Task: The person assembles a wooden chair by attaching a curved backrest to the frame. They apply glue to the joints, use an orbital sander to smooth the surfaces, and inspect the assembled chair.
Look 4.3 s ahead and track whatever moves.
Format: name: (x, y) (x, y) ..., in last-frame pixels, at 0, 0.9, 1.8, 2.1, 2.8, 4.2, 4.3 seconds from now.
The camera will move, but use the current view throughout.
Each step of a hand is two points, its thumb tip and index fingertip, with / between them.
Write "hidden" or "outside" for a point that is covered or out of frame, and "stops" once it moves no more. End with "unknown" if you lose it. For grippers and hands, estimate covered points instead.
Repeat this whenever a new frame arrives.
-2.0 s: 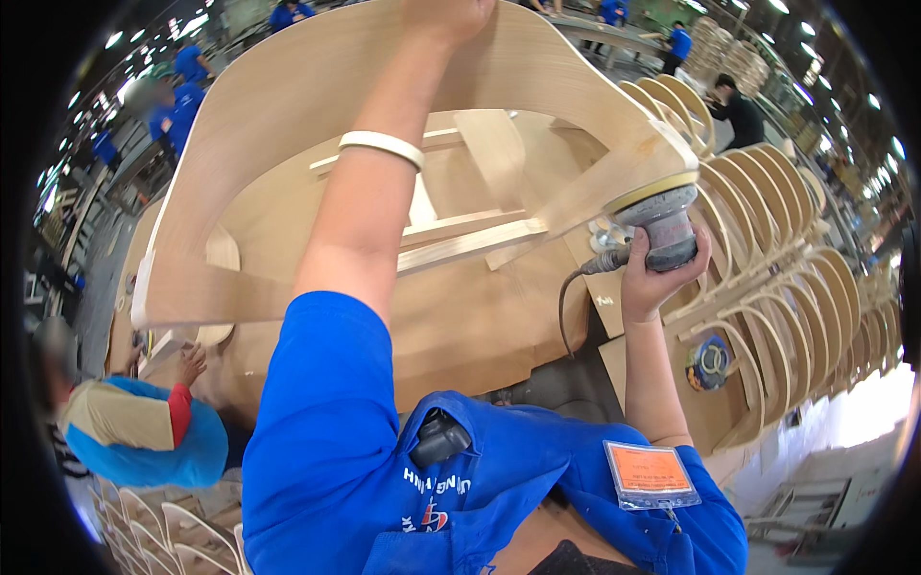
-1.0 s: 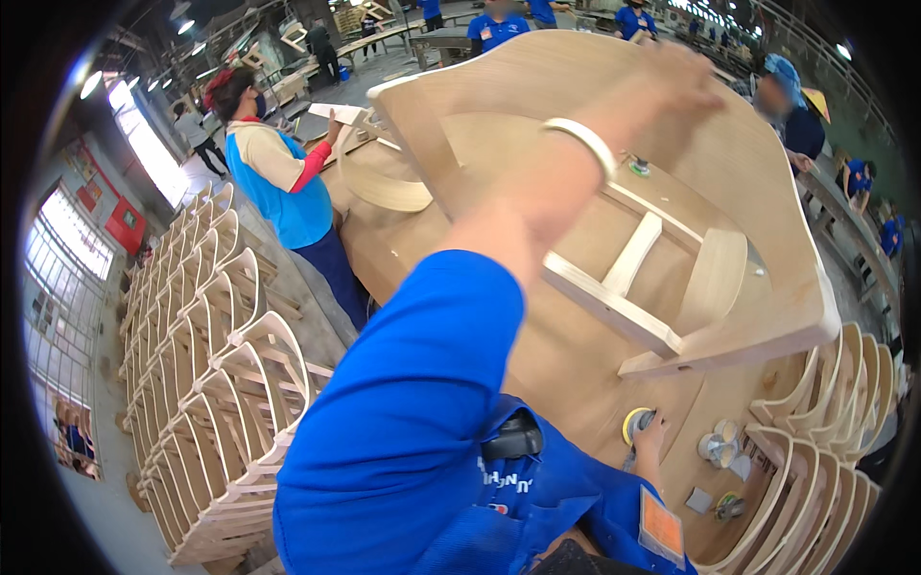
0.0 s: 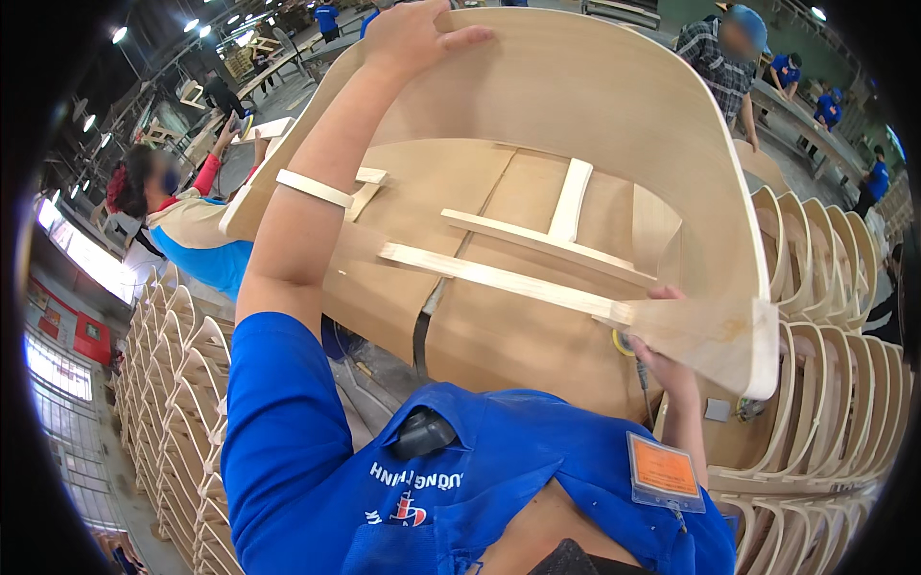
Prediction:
curved wooden armrest frame: (532, 165) (390, 103) (325, 142) (315, 124) (383, 106) (444, 66) (444, 66)
left hand: (480, 43)/(431, 24) (325, 104)/(301, 123) (309, 293)/(303, 287) (300, 271)/(290, 264) (352, 143)/(342, 146) (471, 217)/(471, 213) (476, 240)/(478, 236)
right hand: (627, 344)/(655, 298) (577, 153)/(583, 122) (381, 153)/(351, 152) (369, 152)/(341, 152) (571, 312)/(577, 287) (583, 422)/(591, 415) (586, 424)/(594, 418)

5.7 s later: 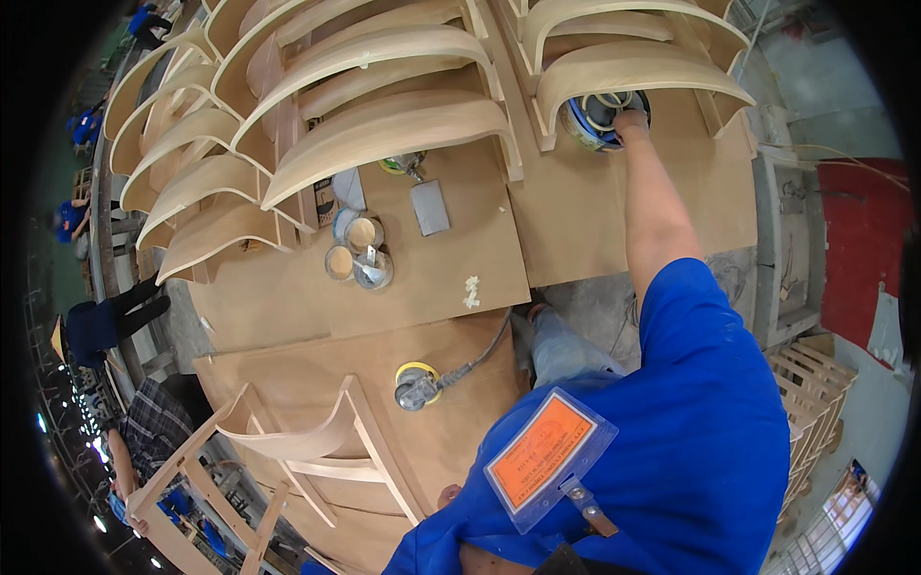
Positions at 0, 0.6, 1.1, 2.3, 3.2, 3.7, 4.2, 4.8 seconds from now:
orbital sander with yellow pad: (416, 387) (416, 387) (416, 387) (416, 387) (420, 376) (479, 389) (487, 365) (426, 389)
wooden chair back frame: (324, 453) (324, 453) (324, 453) (324, 453) (329, 442) (332, 434) (384, 446) (422, 451)
blue lid with tape rolls: (604, 111) (639, 102) (646, 108) (607, 110) (603, 125) stops
left hand: (460, 485)/(458, 483) (463, 487)/(461, 485) (466, 486)/(465, 485) (462, 472)/(463, 472) (405, 445)/(381, 445) (390, 433)/(383, 429) (458, 438)/(452, 437) (517, 447)/(498, 449)
right hand: (622, 118)/(617, 121) (656, 98)/(657, 101) (674, 109)/(670, 111) (635, 116)/(642, 114) (440, 362)/(406, 357) (500, 372)/(462, 367) (512, 343)/(463, 338) (443, 364)/(393, 361)

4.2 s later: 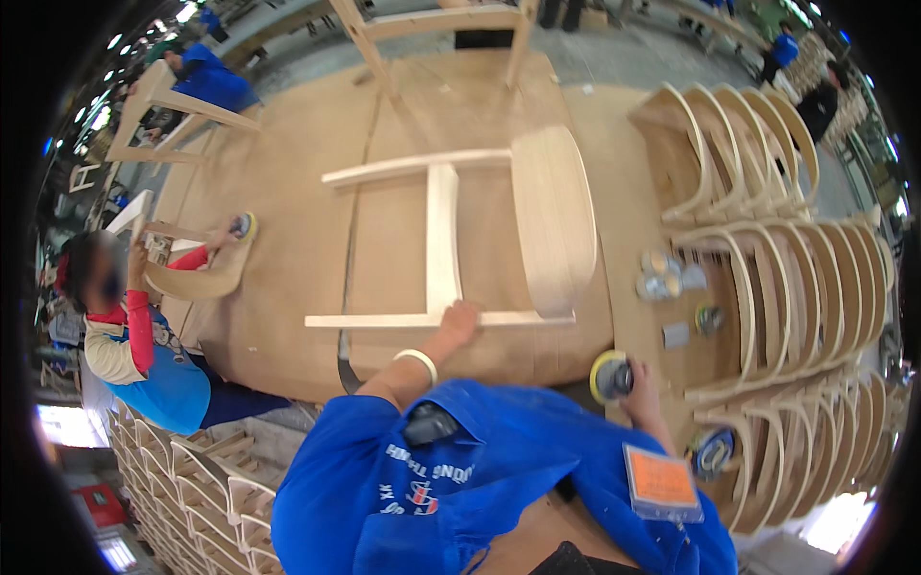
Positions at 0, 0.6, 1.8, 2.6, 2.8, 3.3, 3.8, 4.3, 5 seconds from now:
orbital sander with yellow pad: (613, 377) (634, 335) (603, 241) (623, 324) (614, 328) (628, 332) (622, 348) (602, 338) (614, 373)
wooden chair back frame: (463, 237) (463, 281) (462, 285) (449, 273) (431, 273) (444, 287) (444, 261) (462, 257) (464, 253)
left hand: (470, 321)/(469, 314) (452, 382)/(451, 362) (541, 322)/(512, 272) (526, 247)/(503, 244) (489, 268)/(468, 262) (493, 323)/(475, 301) (455, 298)/(433, 281) (503, 343)/(507, 318) (531, 316)/(529, 304)
right hand: (616, 395)/(629, 359) (636, 348)/(652, 313) (610, 253)/(614, 215) (627, 335)/(637, 298) (617, 336)/(627, 300) (628, 340)/(640, 307) (625, 360)/(637, 330) (602, 346)/(616, 317) (605, 385)/(622, 355)

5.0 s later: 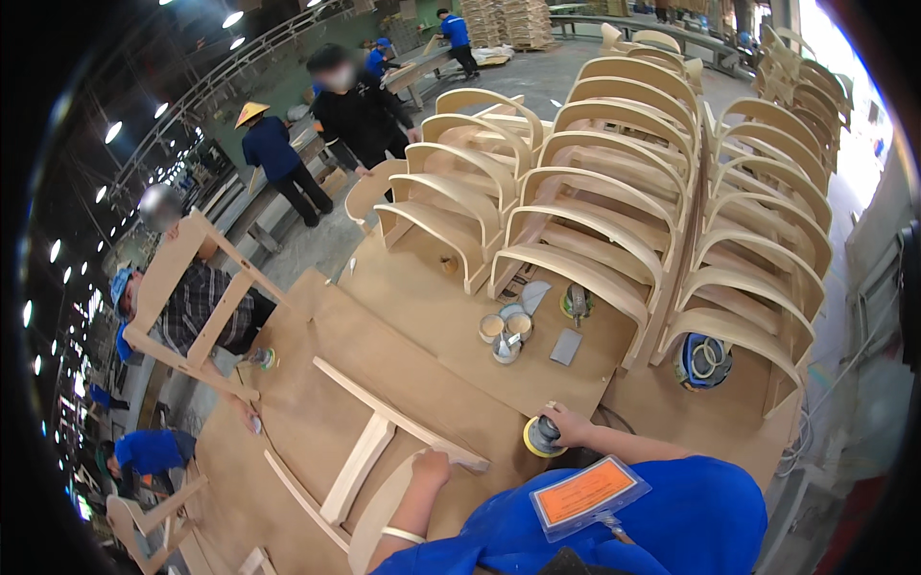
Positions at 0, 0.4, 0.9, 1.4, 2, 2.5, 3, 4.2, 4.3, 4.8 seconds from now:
orbital sander with yellow pad: (544, 434) (541, 431) (448, 416) (481, 470) (419, 530) (456, 485) (439, 511) (487, 460) (481, 454) (477, 450)
wooden chair back frame: (367, 474) (363, 484) (349, 511) (353, 512) (375, 491) stops
left hand: (449, 466)/(443, 459) (453, 462)/(452, 458) (414, 522)/(405, 506) (409, 527)/(400, 511) (375, 528)/(373, 515) (372, 534)/(371, 520) (372, 536)/(370, 521) (369, 542)/(368, 528) stops
right hand: (553, 444)/(540, 415) (553, 441)/(541, 409) (462, 434)/(455, 389) (486, 484)/(491, 444) (440, 543)/(420, 538) (461, 496)/(465, 463) (453, 529)/(442, 503) (482, 467)/(507, 446) (478, 463)/(501, 440) (478, 459)/(496, 432)

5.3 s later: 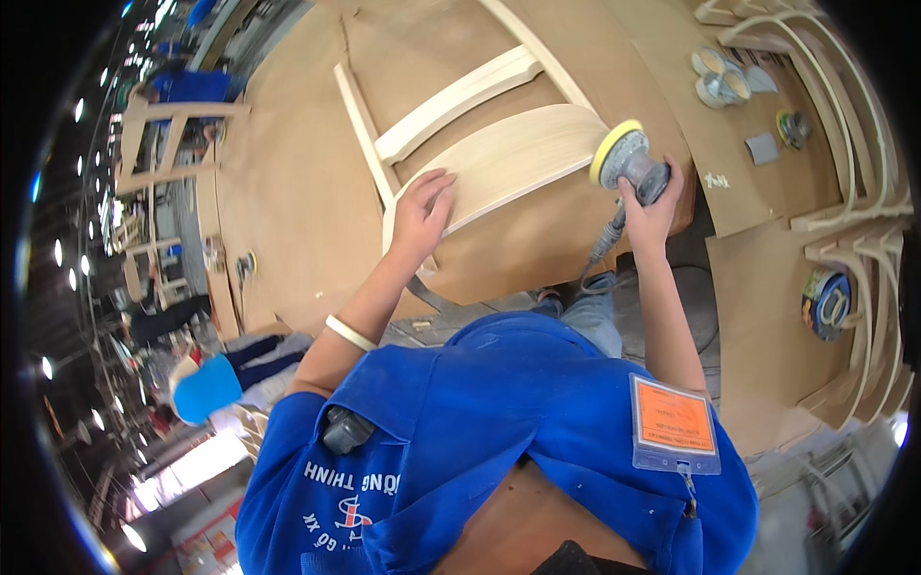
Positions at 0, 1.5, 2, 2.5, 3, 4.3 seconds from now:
orbital sander with yellow pad: (629, 161) (681, 135) (645, 147) (643, 136) (645, 136) (643, 148)
wooden chair back frame: (468, 126) (496, 130) (496, 125) (497, 124) (496, 122) (473, 133)
left hand: (448, 192)/(452, 177) (506, 139)/(499, 149) (493, 143)/(486, 159) (491, 142)/(486, 155) (492, 144)/(485, 157) (521, 140)/(508, 148)
right hand: (621, 181)/(663, 157) (675, 144)/(716, 120) (637, 173)/(687, 143) (636, 163)/(681, 130) (638, 162)/(682, 126) (631, 158)/(686, 133)

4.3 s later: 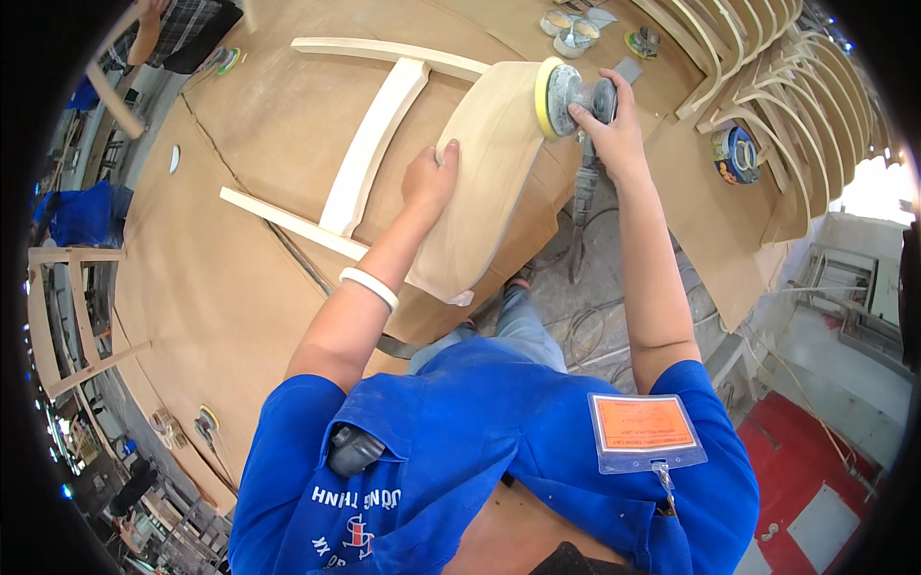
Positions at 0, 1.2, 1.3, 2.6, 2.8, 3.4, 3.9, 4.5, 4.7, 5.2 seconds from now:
orbital sander with yellow pad: (573, 99) (563, 126) (559, 134) (490, 270) (477, 292) (508, 287) (483, 292) (521, 323) (554, 337) (572, 342)
wooden chair back frame: (403, 158) (399, 168) (399, 170) (403, 158) (406, 155) (409, 157) (418, 157) (414, 156) (395, 177) (381, 188)
left hand: (455, 144)/(438, 161) (458, 145)/(439, 156) (458, 144)/(439, 155) (440, 128)/(429, 143) (437, 127)/(430, 143) (395, 215)/(409, 212) (420, 178)/(434, 179) (438, 195)/(439, 194) (424, 252)/(416, 240) (508, 240)/(515, 181)
right hand: (569, 110)/(599, 75) (567, 133)/(598, 96) (563, 146)/(595, 106) (489, 300)/(513, 268) (471, 320)/(491, 299) (499, 308)/(539, 276) (477, 320)/(506, 293) (525, 335)/(549, 293) (555, 351)/(576, 314) (574, 360)/(596, 321)

